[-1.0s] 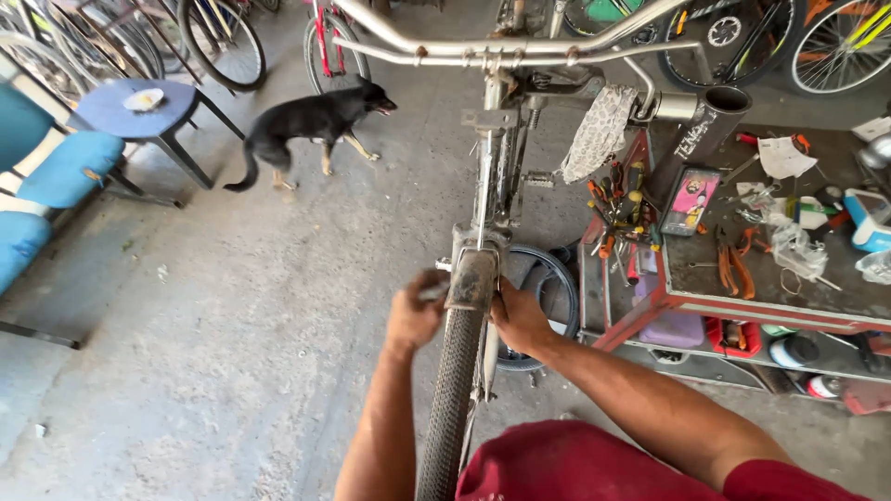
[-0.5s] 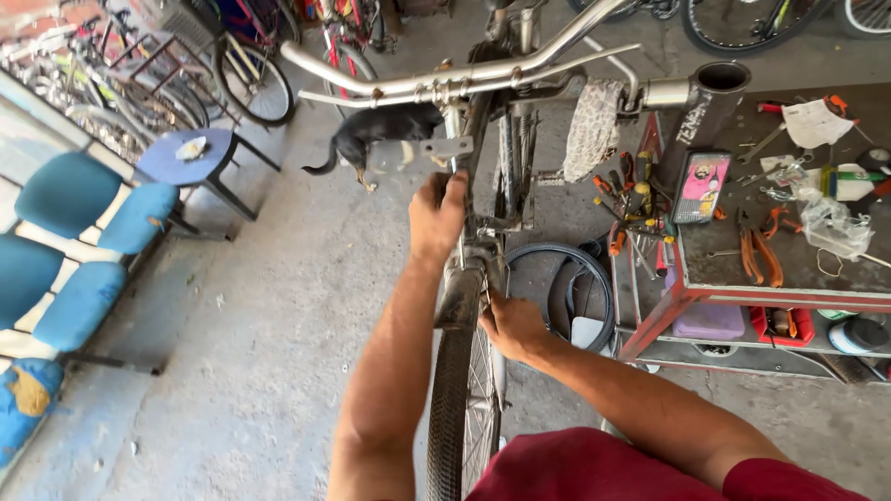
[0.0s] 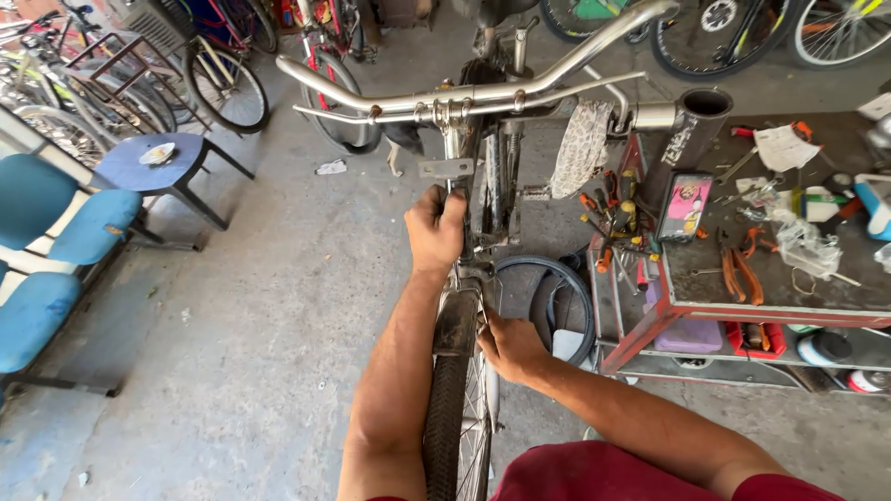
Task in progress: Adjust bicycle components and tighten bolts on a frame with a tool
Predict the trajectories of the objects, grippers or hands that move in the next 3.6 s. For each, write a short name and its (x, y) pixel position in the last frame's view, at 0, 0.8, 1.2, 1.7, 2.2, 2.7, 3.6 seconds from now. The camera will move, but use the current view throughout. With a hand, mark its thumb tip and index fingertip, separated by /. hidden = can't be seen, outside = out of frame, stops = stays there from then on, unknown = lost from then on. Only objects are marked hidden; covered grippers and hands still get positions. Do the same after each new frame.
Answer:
left hand: (457, 193)/(452, 215) (450, 254)/(442, 246) (470, 202)/(453, 199) (457, 197)/(456, 193) (441, 233)/(431, 226) (466, 206)/(453, 206) (436, 312)/(450, 326)
right hand: (479, 333)/(479, 312) (482, 332)/(484, 333) (482, 329)/(481, 338) (495, 346)/(492, 339) (493, 331)/(491, 332) stops

